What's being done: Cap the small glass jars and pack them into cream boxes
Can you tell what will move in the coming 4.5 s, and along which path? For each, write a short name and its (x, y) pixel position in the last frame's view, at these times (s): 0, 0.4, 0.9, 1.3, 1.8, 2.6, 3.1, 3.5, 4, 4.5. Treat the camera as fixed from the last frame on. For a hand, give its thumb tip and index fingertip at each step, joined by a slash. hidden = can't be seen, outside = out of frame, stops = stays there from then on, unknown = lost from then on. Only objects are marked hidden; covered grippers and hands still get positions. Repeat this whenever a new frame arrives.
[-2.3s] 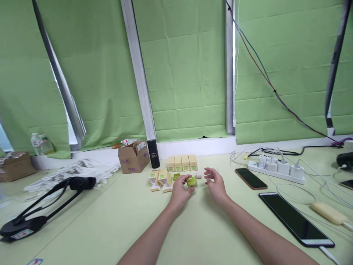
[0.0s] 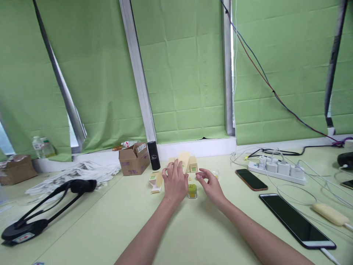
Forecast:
cream box with green label: (182, 162) (199, 167) (197, 174) (191, 179) (192, 184) (188, 173) (193, 175) (193, 178) stops
left hand: (185, 175)/(184, 162) (197, 184)/(195, 167) (189, 180)/(186, 169) (184, 182)/(184, 180) (192, 188)/(186, 179) (185, 174)/(181, 170) (185, 176)/(181, 169) (192, 183)/(190, 172) stops
right hand: (198, 175)/(199, 170) (199, 172)/(198, 167) (199, 180)/(196, 167) (201, 186)/(194, 180) (204, 183)/(203, 169) (202, 186)/(196, 170) (201, 181)/(195, 171) (199, 181)/(194, 171) stops

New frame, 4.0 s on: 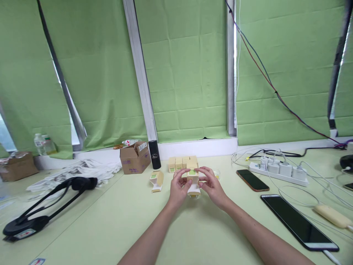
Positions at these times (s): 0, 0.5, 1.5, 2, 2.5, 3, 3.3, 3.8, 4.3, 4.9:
cream box with green label: (193, 178) (193, 179) (196, 179) (195, 177) (192, 176) (192, 175) (193, 174) (193, 174) (192, 170) (185, 167)
left hand: (193, 180)/(190, 171) (194, 181)/(191, 173) (197, 192)/(193, 168) (195, 183)/(191, 168) (193, 180)/(190, 170) (191, 179)/(189, 172) (193, 179)/(190, 172) (193, 178)/(189, 173) (191, 177)/(190, 169) (183, 173)/(180, 168)
right hand: (199, 181)/(196, 171) (199, 180)/(196, 172) (200, 176)/(199, 170) (199, 178)/(196, 170) (200, 180)/(196, 172) (197, 183)/(195, 173) (197, 181)/(195, 172) (198, 179)/(195, 173) (198, 179)/(198, 165) (195, 189)/(193, 170)

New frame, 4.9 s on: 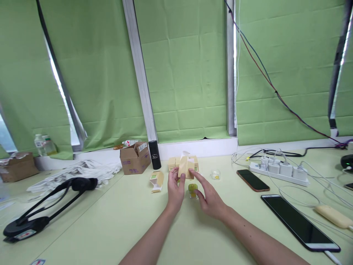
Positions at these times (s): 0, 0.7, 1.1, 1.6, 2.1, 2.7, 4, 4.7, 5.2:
small glass jar with green cap: (193, 191) (193, 190) (199, 189) (201, 187) (202, 187) (201, 170) (197, 182) (195, 188) (195, 190)
cream box with green label: (185, 167) (181, 176) (187, 184) (189, 188) (191, 191) (195, 193) (196, 195) stops
left hand: (184, 173)/(181, 168) (181, 180)/(174, 172) (186, 189)/(181, 176) (186, 182)/(188, 178) (186, 180)/(189, 175) (186, 185)/(190, 175) (186, 189)/(191, 175) stops
right hand: (196, 189)/(194, 171) (198, 194)/(195, 180) (204, 193)/(199, 180) (205, 190)/(201, 179) (206, 190)/(201, 179) (204, 174)/(206, 165) (201, 187)/(197, 179) (199, 184)/(196, 187) (199, 186)/(195, 189)

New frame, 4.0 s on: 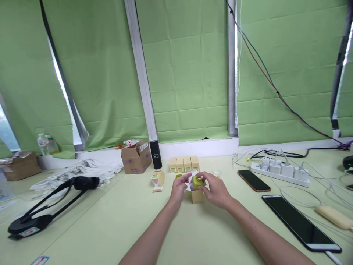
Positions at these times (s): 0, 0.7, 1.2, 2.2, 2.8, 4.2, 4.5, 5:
small glass jar with green cap: (197, 182) (196, 188) (196, 189) (197, 190) (197, 190) hidden hidden hidden
left hand: (186, 188)/(192, 175) (187, 189)/(192, 175) (187, 188)/(192, 175) (190, 186)/(192, 175) stops
right hand: (202, 186)/(198, 179) (200, 184)/(197, 186) (200, 186)/(196, 188) (208, 174)/(207, 172) (205, 179)/(205, 175) (199, 183)/(201, 178) stops

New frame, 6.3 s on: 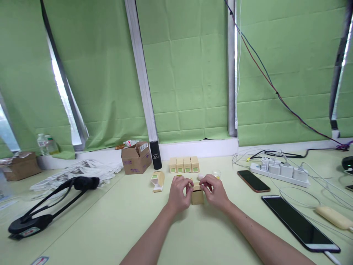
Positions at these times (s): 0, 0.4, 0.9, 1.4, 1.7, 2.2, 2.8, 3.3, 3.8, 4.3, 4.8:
cream box with green label: (197, 195) (197, 194) (197, 194) (197, 194) (197, 192) (197, 191) (198, 189) (198, 189) (198, 188) (206, 160) (204, 165)
left hand: (191, 190)/(193, 189) (191, 191)/(193, 191) (191, 193)/(193, 194) (192, 189)/(191, 196) (185, 187)/(190, 182) (183, 190)/(189, 183) (182, 188)/(186, 189) (183, 189)/(186, 190) (184, 189)/(187, 190) stops
right hand: (202, 186)/(201, 188) (203, 188)/(201, 190) (204, 191)/(202, 192) (203, 193)/(204, 194) (204, 195)/(205, 189) (206, 190)/(209, 189) (211, 193)/(211, 192) (210, 195)/(208, 185) (205, 193)/(196, 181) (209, 163)/(205, 155) (210, 168)/(208, 163)

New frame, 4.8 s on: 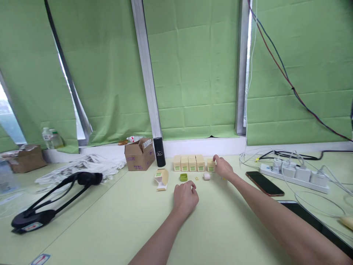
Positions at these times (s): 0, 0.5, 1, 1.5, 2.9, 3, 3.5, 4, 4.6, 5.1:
green jar cap: (184, 177) (184, 177) (184, 177) (185, 176) (203, 181) (204, 181) (203, 178) (206, 179) (203, 183) (192, 177)
left hand: (192, 190)/(196, 190) (193, 191)/(197, 191) (195, 191)/(198, 191) (184, 183)/(187, 178) (201, 188)/(202, 177) (203, 187)/(202, 176) (197, 174)/(204, 186) (199, 179)/(200, 175) (200, 189)/(206, 175) (195, 184)/(190, 172)
right hand: (216, 167)/(214, 162) (215, 171)/(210, 165) (209, 167)/(210, 163) (215, 174)/(211, 171) (211, 189)/(208, 177) (210, 189)/(208, 176) (204, 189)/(206, 176) (208, 186)/(208, 175) (206, 188)/(205, 175) (209, 184)/(205, 182)

